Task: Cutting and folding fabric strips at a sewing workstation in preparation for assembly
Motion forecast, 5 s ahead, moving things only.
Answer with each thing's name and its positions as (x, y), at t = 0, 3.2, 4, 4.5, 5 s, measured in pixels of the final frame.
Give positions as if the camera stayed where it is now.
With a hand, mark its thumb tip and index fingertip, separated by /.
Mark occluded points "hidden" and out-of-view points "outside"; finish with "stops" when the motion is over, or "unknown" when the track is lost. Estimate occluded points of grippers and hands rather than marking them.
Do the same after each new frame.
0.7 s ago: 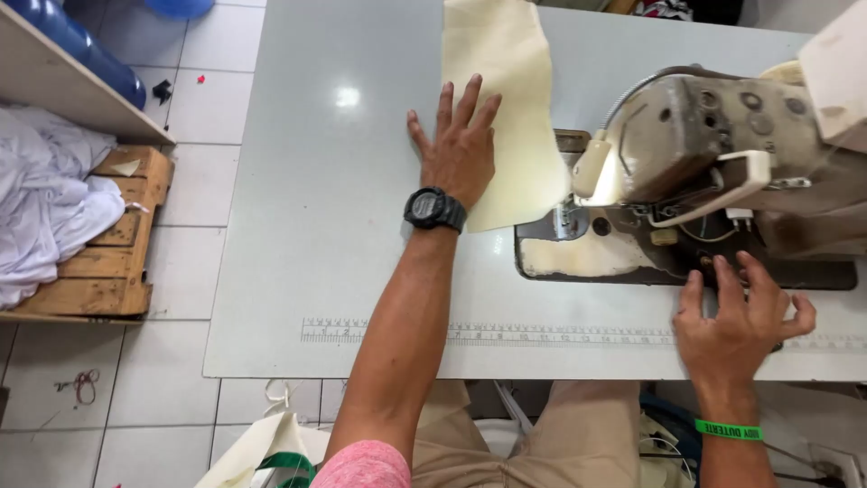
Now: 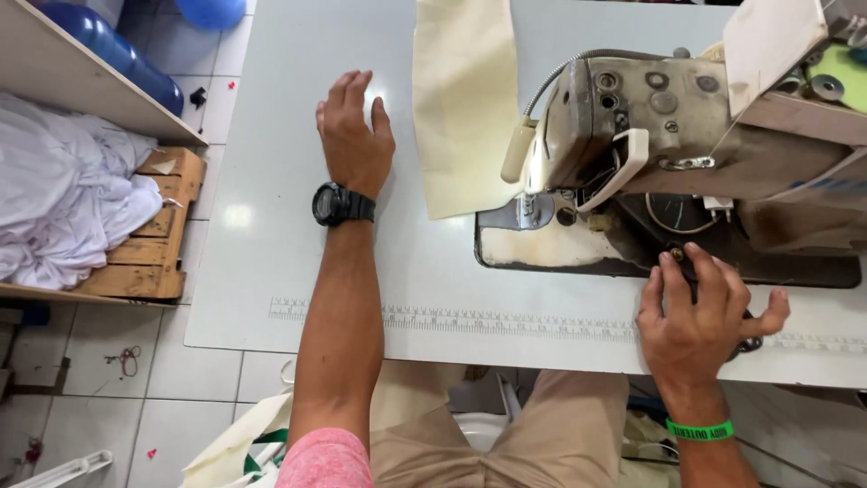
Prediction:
long cream fabric strip: (467, 108) (364, 92) (400, 192) (388, 206) (392, 215)
black tailor's scissors: (711, 298) (694, 280) (706, 290) (624, 365) (634, 340)
left hand: (375, 102)/(369, 74) (412, 138)/(394, 113) (473, 306)/(465, 284) (446, 328)/(442, 316) (446, 399)/(446, 329)

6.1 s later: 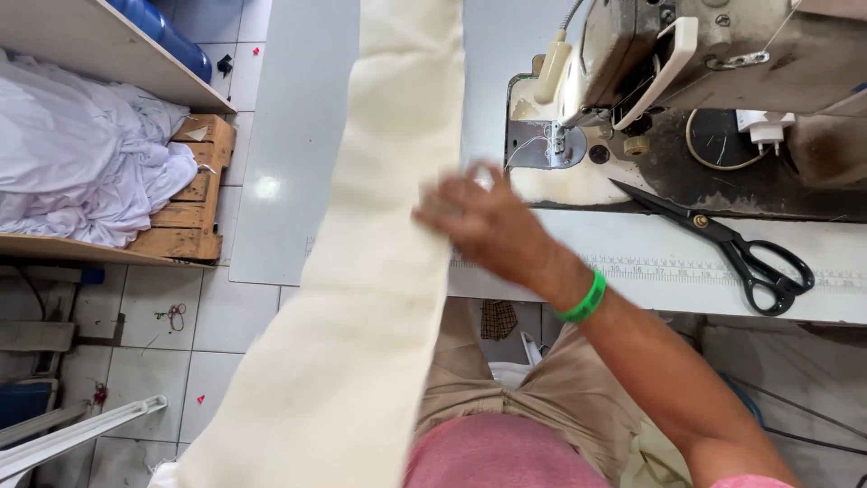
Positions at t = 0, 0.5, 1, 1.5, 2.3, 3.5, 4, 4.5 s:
long cream fabric strip: (379, 258) (443, 327) (418, 250) (459, 249) (470, 261) (481, 293) (719, 349) (706, 365)
right hand: (450, 217)/(418, 217) (444, 458)/(462, 433) (679, 407)/(666, 392) (680, 346)/(679, 351) (699, 410)/(686, 391) (809, 436)/(815, 434) unknown

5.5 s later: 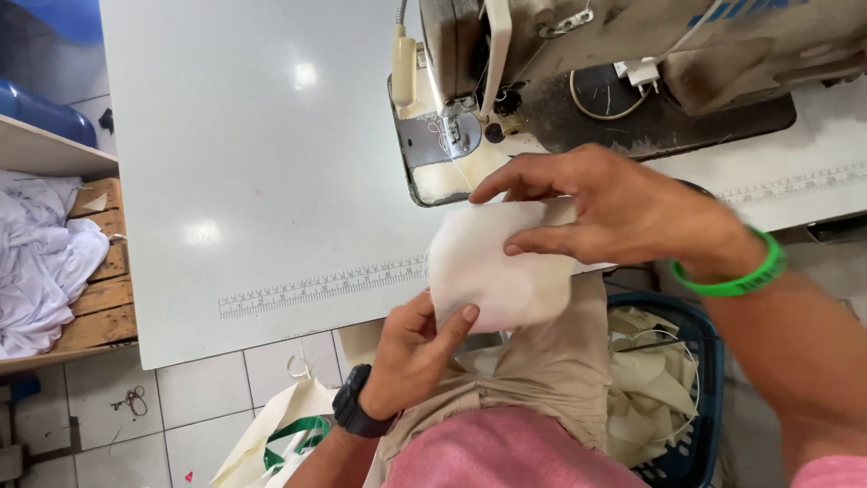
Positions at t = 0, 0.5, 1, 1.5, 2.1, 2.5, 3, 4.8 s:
long cream fabric strip: (494, 271) (454, 241) (351, 201) (364, 239) (381, 251) (397, 253) (404, 250) (344, 211)
left hand: (471, 312)/(472, 311) (379, 251)/(370, 245) (92, 49)/(109, 95) (227, 107)/(163, 78) (297, 137)/(249, 90) (258, 118)/(210, 79) (244, 115)/(192, 81) (253, 123)/(203, 86)
right hand: (512, 250)/(477, 200) (508, 301)/(471, 225) (471, 350)/(466, 340) (464, 351)/(458, 344) (480, 379)/(476, 362) (523, 377)/(514, 356) (568, 358)/(557, 342) unknown

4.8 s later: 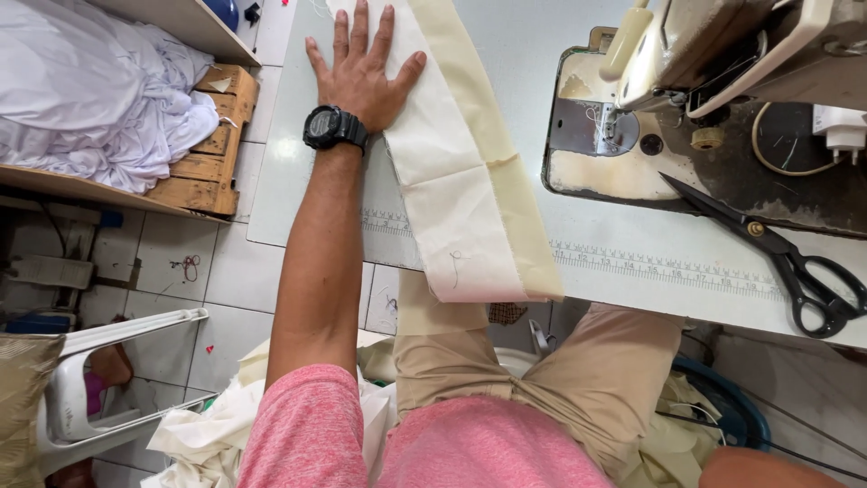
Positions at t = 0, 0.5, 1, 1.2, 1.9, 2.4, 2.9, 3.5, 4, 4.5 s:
long cream fabric strip: (461, 169) (448, 156) (449, 166) (455, 166) (481, 180) (486, 168) (478, 148) (487, 153) (495, 194) (527, 225)
black tailor's scissors: (775, 244) (775, 244) (775, 244) (775, 244) (775, 244) (775, 244) (775, 244) (775, 244) (775, 244) (818, 257)
left hand: (420, 55)/(386, 4) (421, 53)/(388, 3) (425, 54)/(392, 4) (423, 55)/(389, 5) (476, 104)/(435, 36) (481, 88)/(458, 18) (473, 24)/outside (484, 27)/outside (510, 132)/(489, 68) (563, 191)/(530, 164)

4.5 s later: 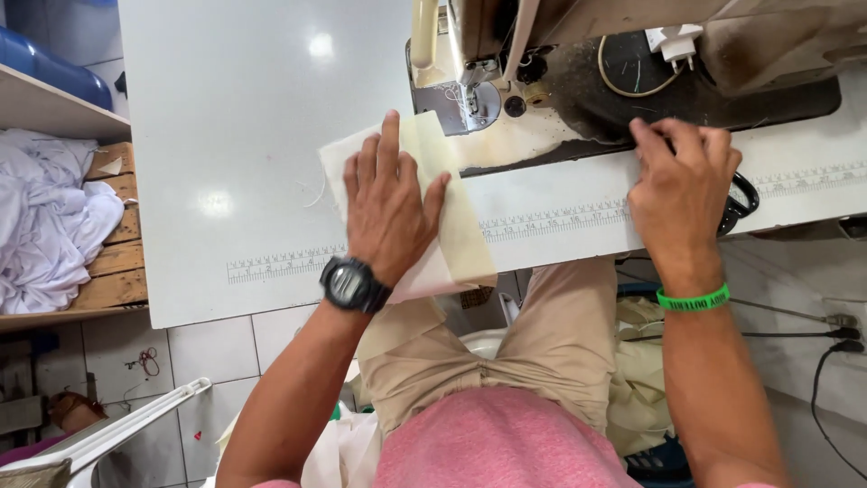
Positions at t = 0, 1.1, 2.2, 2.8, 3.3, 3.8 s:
long cream fabric strip: (427, 224) (421, 223) (416, 220) (473, 214) (479, 205) (473, 206)
black tailor's scissors: (684, 169) (679, 149) stops
left hand: (447, 181)/(409, 165) (433, 171)/(418, 122) (419, 172)/(394, 149) (449, 189)/(459, 157) (469, 180)/(470, 145) (469, 158)/(465, 133)
right hand: (658, 160)/(632, 127) (552, 183)/(555, 169) (556, 174)/(560, 159) (529, 222)/(528, 206) (490, 244)/(489, 217) (484, 228)/(479, 199)

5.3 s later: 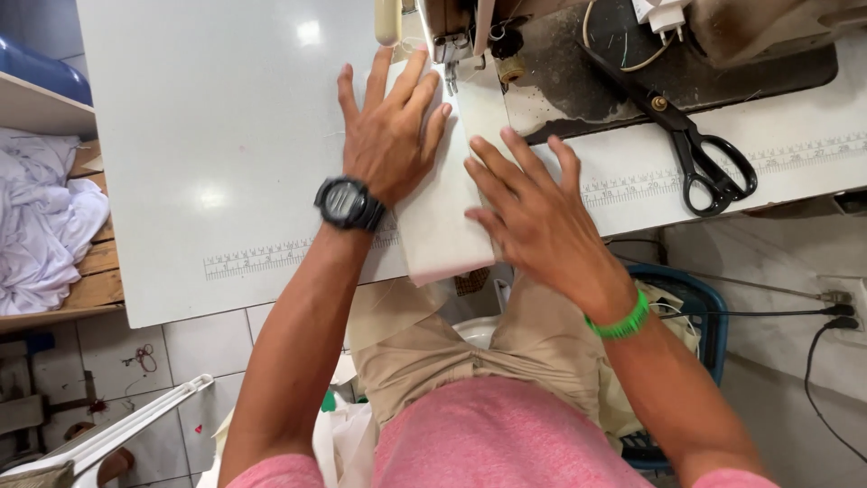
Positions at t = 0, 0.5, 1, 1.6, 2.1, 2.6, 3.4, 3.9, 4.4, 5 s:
long cream fabric strip: (450, 183) (461, 163) (460, 151) (460, 141) (444, 158) (465, 155) (463, 150) (459, 134) (458, 131) (452, 132)
left hand: (444, 109)/(435, 80) (467, 209)/(455, 135) (468, 196)/(451, 116) (458, 146)/(439, 69) (447, 108)/(419, 34) (468, 207)/(459, 148) (488, 237)/(463, 150) (481, 226)/(462, 149) (473, 204)/(450, 125) (460, 143)/(436, 68)
right hand: (471, 210)/(473, 164) (462, 307)/(471, 235) (458, 278)/(472, 224) (448, 228)/(466, 177) (455, 204)/(466, 140) (486, 282)/(521, 221) (516, 310)/(534, 280) (491, 281)/(487, 249) (477, 261)/(480, 226) (459, 211)/(467, 168)

